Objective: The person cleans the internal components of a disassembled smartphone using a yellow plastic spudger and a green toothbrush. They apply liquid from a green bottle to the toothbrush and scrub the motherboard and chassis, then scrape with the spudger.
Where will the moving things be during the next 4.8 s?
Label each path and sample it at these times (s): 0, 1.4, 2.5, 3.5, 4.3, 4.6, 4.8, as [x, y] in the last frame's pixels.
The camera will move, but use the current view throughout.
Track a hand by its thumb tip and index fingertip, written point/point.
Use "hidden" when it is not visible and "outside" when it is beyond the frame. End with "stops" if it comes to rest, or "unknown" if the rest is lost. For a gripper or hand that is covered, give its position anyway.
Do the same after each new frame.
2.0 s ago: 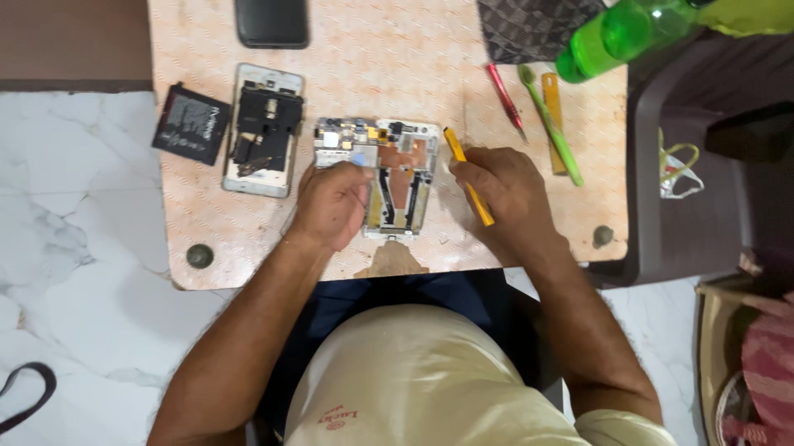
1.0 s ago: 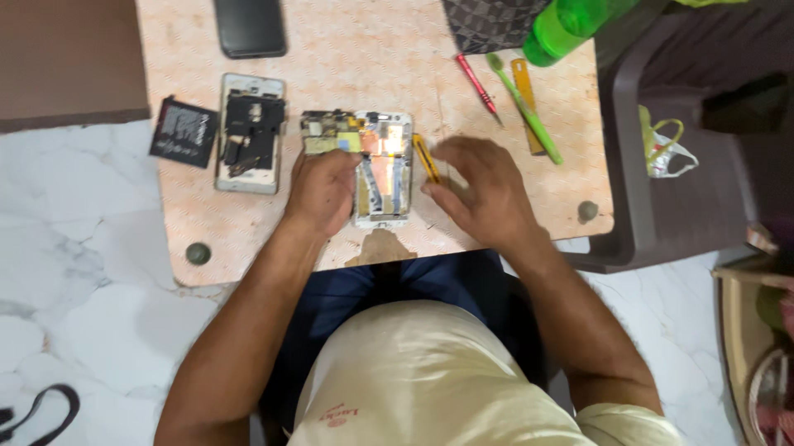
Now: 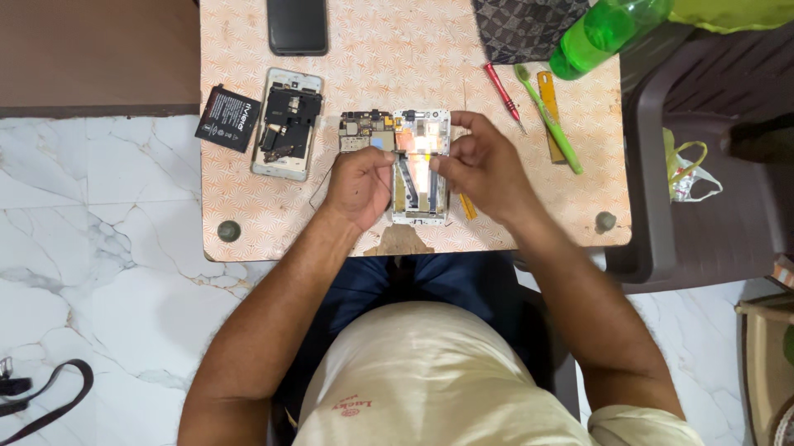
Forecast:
green toothbrush: [550, 119] [550, 119] [550, 119] [558, 115] [543, 176] [542, 171] [534, 167]
green spray bottle: [604, 33] [604, 33] [604, 33] [604, 33] [597, 64] [610, 46] [591, 69]
white phone chassis with copper foil: [421, 166] [429, 181] [421, 194] stops
phone motherboard with antenna wire: [367, 131] [374, 153] [404, 175] hidden hidden hidden hidden
left hand: [387, 153]/[405, 138] [360, 218]/[380, 209] [424, 186]/[436, 151] [645, 41]/outside [645, 83]/outside [655, 75]/outside [642, 101]/outside
right hand: [431, 160]/[440, 118] [444, 170]/[451, 131] [631, 107]/[670, 89] [570, 140]/[571, 121] [553, 185]/[560, 171] [555, 173]/[623, 135] [558, 156]/[735, 89]

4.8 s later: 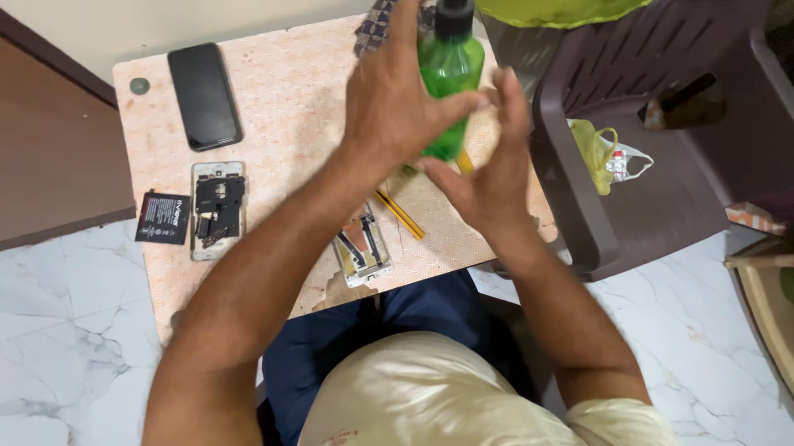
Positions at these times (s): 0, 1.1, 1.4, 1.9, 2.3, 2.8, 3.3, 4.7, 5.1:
green toothbrush: [422, 174] [359, 163] [359, 163] [359, 163] [359, 163] [359, 163] hidden [432, 152] [340, 198]
green spray bottle: [449, 81] [386, 257] [378, 257] [405, 219] [402, 219] [398, 224] [403, 223] [484, 90] [484, 90]
left hand: [473, 101]/[418, 11] [384, 309]/[352, 237] [378, 315]/[365, 258] [375, 347]/[375, 298] [373, 338]/[363, 308] [358, 326]/[342, 299] [357, 325]/[345, 297] [315, 288]/[301, 267] [284, 242]/[261, 183]
right hand: [417, 162]/[509, 79] [376, 282]/[337, 228] [368, 283]/[324, 220] [346, 239]/[325, 167] [338, 230]/[315, 174] [329, 236]/[308, 178] [339, 229]/[326, 169] [451, 169]/[451, 161] [366, 205]/[348, 193]

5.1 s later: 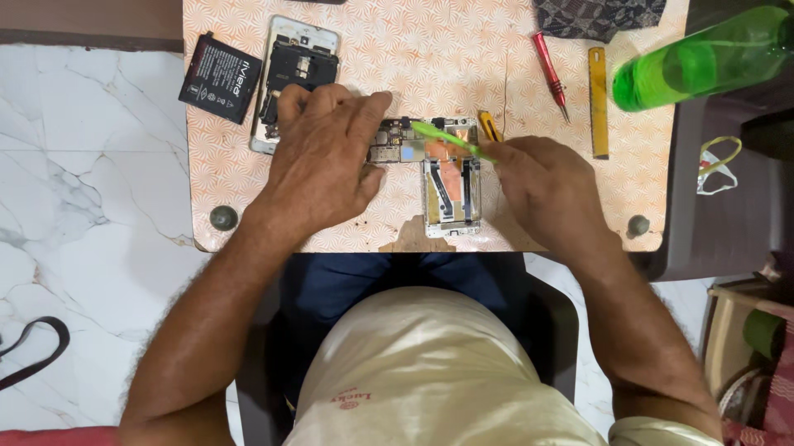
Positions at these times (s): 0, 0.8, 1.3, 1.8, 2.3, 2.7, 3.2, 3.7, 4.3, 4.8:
green toothbrush: [469, 146] [452, 143] [443, 140] [431, 146] [444, 141] [430, 138] [453, 145] [428, 158] [457, 164] [452, 144]
left hand: [379, 175]/[385, 91] [378, 170]/[380, 72] [383, 171]/[369, 61] [383, 172]/[362, 56] [385, 174]/[364, 58] [383, 176]/[362, 59] [382, 174]/[365, 60] [384, 174]/[370, 61] [385, 174]/[376, 60] [386, 174]/[380, 64]
right hand: [500, 169]/[490, 148] [484, 163]/[474, 147] [462, 166]/[460, 146] [458, 169]/[454, 159] [476, 157]/[467, 150] [461, 154]/[454, 143] [490, 157]/[470, 152] [461, 171]/[448, 166] [492, 188]/[482, 173] [498, 156]/[476, 150]

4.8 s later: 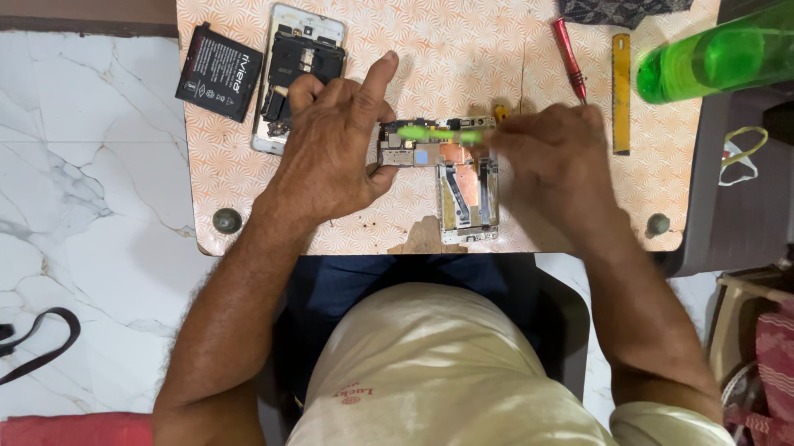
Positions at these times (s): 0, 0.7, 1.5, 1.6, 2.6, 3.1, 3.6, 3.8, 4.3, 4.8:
green toothbrush: [462, 136] [488, 134] [485, 161] [493, 144] [487, 127] [486, 146] [480, 158] [486, 152] [508, 141] [509, 138]
left hand: [393, 167]/[385, 53] [390, 171]/[384, 57] [389, 171]/[386, 58] [389, 172]/[386, 58] [390, 173]/[387, 63] [389, 172]/[386, 61] [389, 170]/[388, 61] [388, 172]/[392, 64] stops
right hand: [510, 149]/[487, 143] [524, 146]/[516, 141] [533, 163]/[519, 162] [540, 153]/[527, 153] [526, 138]/[514, 134] [525, 158]/[516, 152] [530, 165]/[515, 159] [531, 163]/[514, 154] [560, 157]/[541, 146] [554, 152]/[539, 142]

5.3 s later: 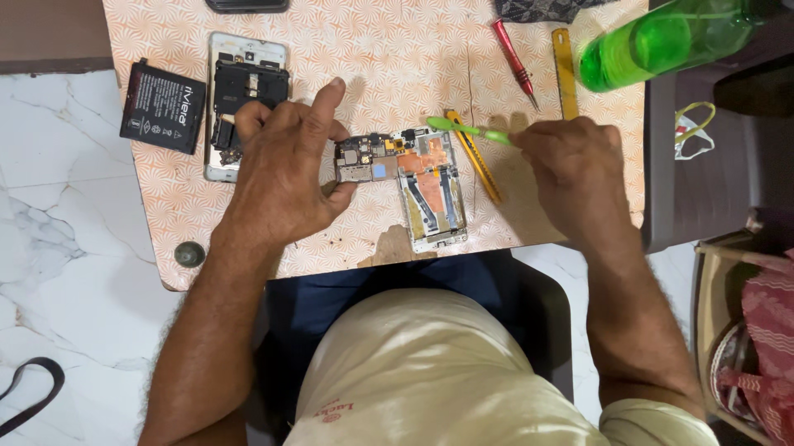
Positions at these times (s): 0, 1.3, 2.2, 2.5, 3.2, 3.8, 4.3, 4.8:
green toothbrush: [490, 134] [498, 166] [594, 181] [591, 161] [515, 162] [526, 173] [514, 162] [508, 161]
left hand: [351, 187]/[335, 80] [363, 233]/[379, 180] [401, 213]/[396, 207] [400, 214]/[394, 209] [403, 214]/[398, 208] stops
right hand: [525, 151]/[515, 140] [535, 190]/[527, 180] [610, 214]/[626, 203] [611, 195]/[619, 182] [546, 187]/[546, 173] [560, 200]/[558, 182] [544, 190]/[544, 171] [539, 189]/[536, 172]

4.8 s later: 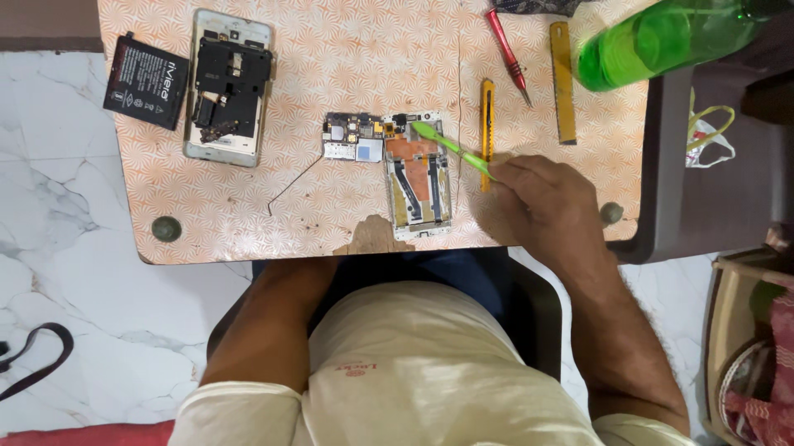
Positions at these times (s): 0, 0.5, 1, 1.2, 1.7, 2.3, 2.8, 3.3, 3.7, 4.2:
green toothbrush: [469, 157] [473, 146] [459, 141] [463, 143] [456, 143] [472, 134] [461, 135] [441, 128] [435, 132] [428, 129]
left hand: [391, 213]/[388, 207] [383, 309]/[392, 305] [393, 254]/[389, 214] [386, 251]/[381, 216] [384, 236]/[380, 209] [386, 228]/[387, 201] stops
right hand: [501, 187]/[495, 169] [512, 165]/[505, 148] [507, 158]/[496, 152] [499, 159]/[493, 152] [492, 159]/[485, 147] [508, 153]/[503, 145] [500, 153]/[492, 139] [481, 151]/[470, 137] [476, 153]/[463, 138] [471, 147]/[454, 137]

